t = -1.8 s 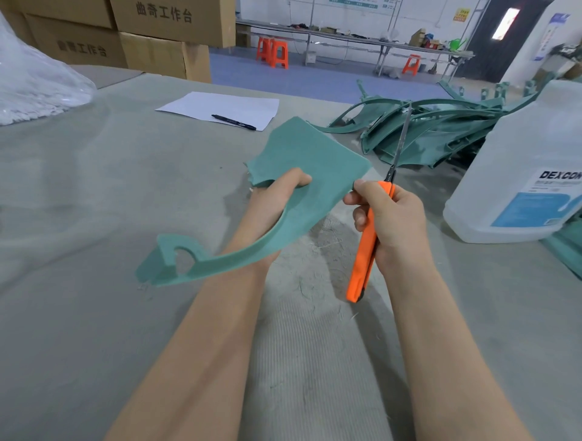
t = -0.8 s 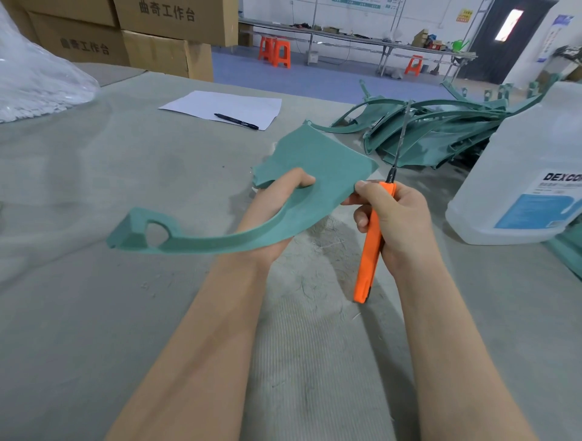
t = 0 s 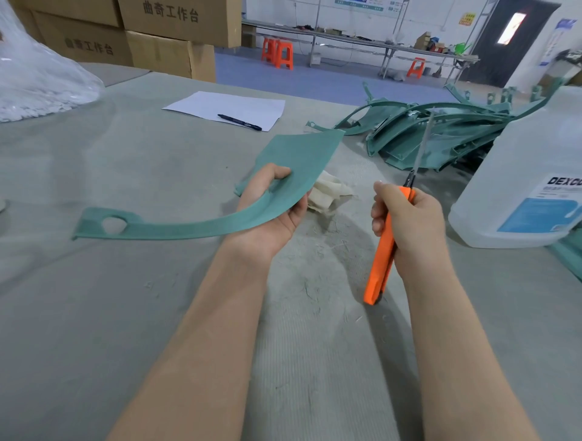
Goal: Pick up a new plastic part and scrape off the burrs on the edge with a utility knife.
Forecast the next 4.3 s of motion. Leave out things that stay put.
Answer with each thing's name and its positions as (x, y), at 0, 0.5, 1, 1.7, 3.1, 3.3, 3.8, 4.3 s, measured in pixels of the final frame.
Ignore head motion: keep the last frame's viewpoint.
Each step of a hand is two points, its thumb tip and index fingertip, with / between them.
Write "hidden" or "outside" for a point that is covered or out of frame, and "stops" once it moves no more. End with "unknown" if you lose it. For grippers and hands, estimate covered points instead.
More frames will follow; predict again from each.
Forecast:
green curved plastic part: (286, 191) (289, 192) (292, 190) (278, 188) (279, 182) (283, 182) (285, 183) (274, 184)
orange utility knife: (391, 233) (370, 236) (362, 206) (316, 214) (335, 206) (337, 207) (334, 208) (304, 225)
left hand: (296, 171)/(302, 168) (300, 174)/(307, 173) (306, 175)/(312, 169) (289, 174)/(299, 170) (288, 172)/(291, 172) (292, 172)/(298, 172) (292, 174)/(296, 174) (281, 180)/(287, 178)
right hand: (374, 188)/(378, 200) (369, 164)/(351, 196) (346, 170)/(347, 207) (290, 197)/(302, 228) (313, 179)/(319, 217) (316, 180)/(324, 218) (313, 183)/(319, 218) (276, 209)/(287, 227)

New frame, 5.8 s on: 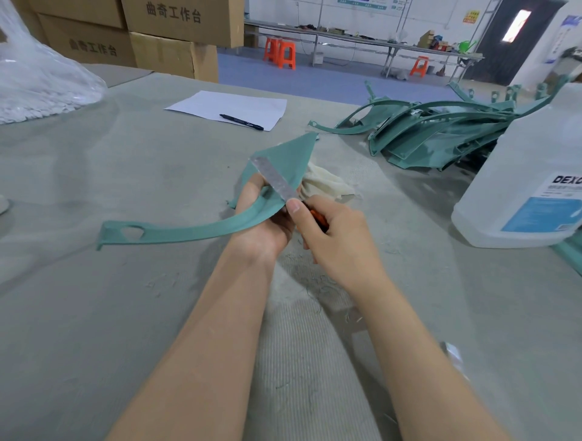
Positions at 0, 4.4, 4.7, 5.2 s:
green curved plastic part: (273, 193) (241, 180) (246, 180) (266, 172)
orange utility knife: (316, 216) (260, 265) (258, 301) (329, 255)
left hand: (275, 170)/(285, 177) (246, 170)/(245, 168) (247, 167)/(247, 165) (266, 145)/(284, 152)
right hand: (290, 197)/(303, 229) (222, 251)/(251, 280) (231, 269)/(243, 310) (305, 197)/(301, 225)

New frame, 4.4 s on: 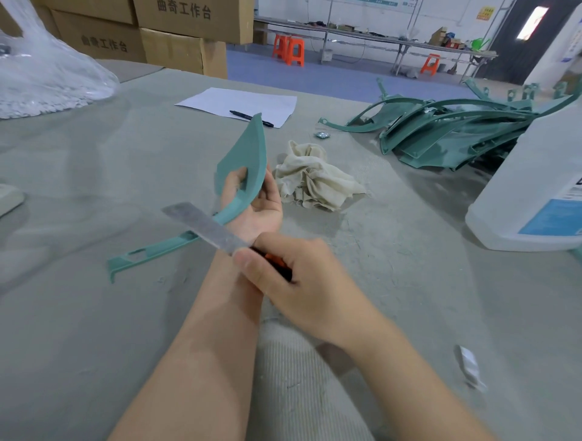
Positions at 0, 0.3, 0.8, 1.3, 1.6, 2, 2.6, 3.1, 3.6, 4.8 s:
green curved plastic part: (253, 177) (258, 177) (280, 169) (298, 170) (328, 183) (273, 168) (301, 178) (264, 168) (299, 144) (325, 168)
orange utility knife: (273, 264) (273, 300) (342, 255) (357, 253) (358, 258) (354, 271) (354, 272) (354, 248) (349, 251) (367, 219)
left hand: (258, 167)/(258, 165) (260, 164)/(260, 161) (280, 142)/(299, 149) (305, 140)/(317, 136) (335, 163)/(350, 157) (271, 144)/(291, 153) (306, 156)/(318, 150) (254, 150)/(267, 153) (312, 136)/(345, 159) (329, 159)/(330, 186)
right hand: (235, 249)/(263, 279) (246, 267)/(257, 309) (319, 196)/(314, 224) (330, 220)/(337, 196) (325, 220)/(338, 187) (314, 241)/(328, 199) (316, 237)/(332, 186) (331, 217)/(329, 208) (314, 213)/(318, 212) (354, 188)/(356, 228)

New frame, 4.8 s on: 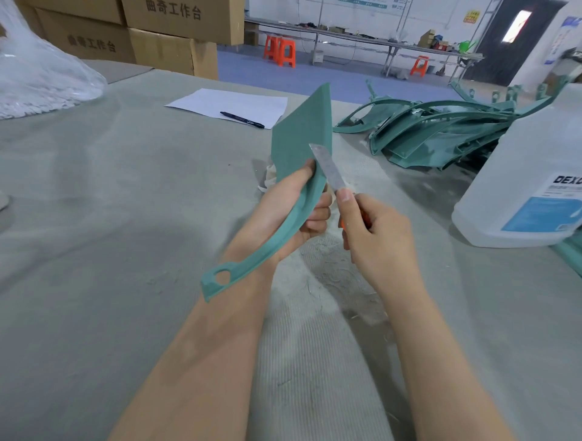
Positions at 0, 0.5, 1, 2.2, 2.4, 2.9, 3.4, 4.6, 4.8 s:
green curved plastic part: (314, 168) (292, 168) (275, 166) (255, 157) (254, 157) (257, 161) (248, 169) (250, 163) (243, 162)
orange utility knife: (355, 218) (328, 229) (304, 242) (328, 243) (326, 243) (320, 248) (283, 279) (280, 284) (291, 294)
left hand: (318, 159)/(318, 186) (286, 153)/(310, 165) (270, 149)/(282, 174) (248, 145)/(266, 163) (248, 147)/(264, 165) (255, 148)/(264, 170) (245, 157)/(257, 175) (242, 152)/(256, 171) (232, 157)/(254, 172)
right hand: (342, 188)/(344, 227) (307, 201)/(316, 239) (276, 222)/(296, 256) (305, 222)/(326, 256) (305, 222)/(323, 261) (299, 226)/(313, 263) (246, 272)/(289, 295) (240, 279)/(285, 304) (254, 267)/(278, 302)

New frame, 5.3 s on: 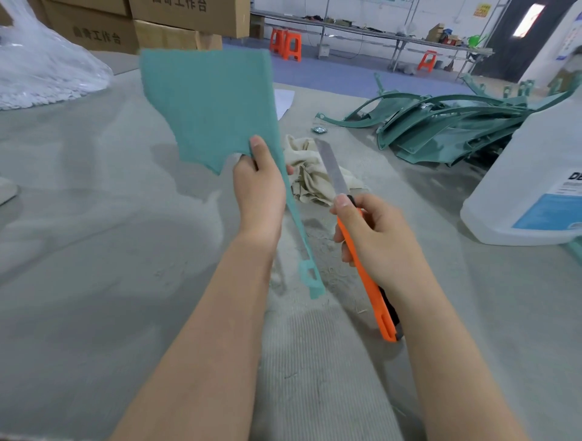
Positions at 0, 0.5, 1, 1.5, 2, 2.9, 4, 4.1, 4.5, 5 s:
green curved plastic part: (250, 132) (313, 148) (324, 175) (379, 173) (308, 164) (317, 175) stops
orange utility knife: (358, 247) (376, 237) (412, 212) (431, 231) (381, 228) (402, 216) (400, 214) stops
left hand: (251, 136)/(280, 156) (307, 170)/(319, 170) (320, 186)/(323, 169) (321, 141)/(354, 186) (293, 160)/(294, 165) (307, 167)/(308, 173) (308, 166)/(309, 172) (308, 166)/(309, 172) (307, 166)/(308, 171) (305, 164)/(303, 172)
right hand: (337, 195)/(330, 215) (348, 186)/(352, 195) (410, 139)/(426, 144) (424, 172)/(428, 187) (371, 150)/(356, 174) (399, 152)/(388, 208) (400, 152)/(379, 203) stops

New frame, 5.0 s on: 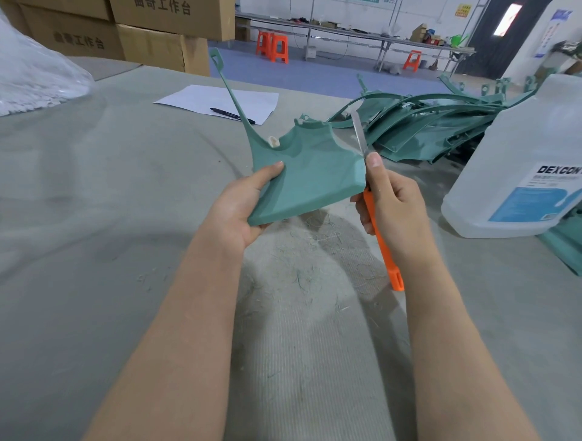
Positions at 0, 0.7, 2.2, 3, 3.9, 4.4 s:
green curved plastic part: (296, 173) (294, 171) (283, 168) (314, 185) (309, 185) (305, 181)
orange utility knife: (376, 212) (379, 212) (378, 217) (389, 217) (380, 217) (376, 219)
left hand: (286, 166)/(285, 173) (283, 166)/(286, 172) (273, 165)/(275, 169) (304, 178)/(311, 184) (302, 180)/(309, 185) (297, 176)/(308, 180)
right hand: (372, 154)/(356, 203) (379, 150)/(355, 201) (376, 152)/(355, 202) (387, 152)/(376, 206) (367, 163)/(362, 214) (366, 167)/(353, 221)

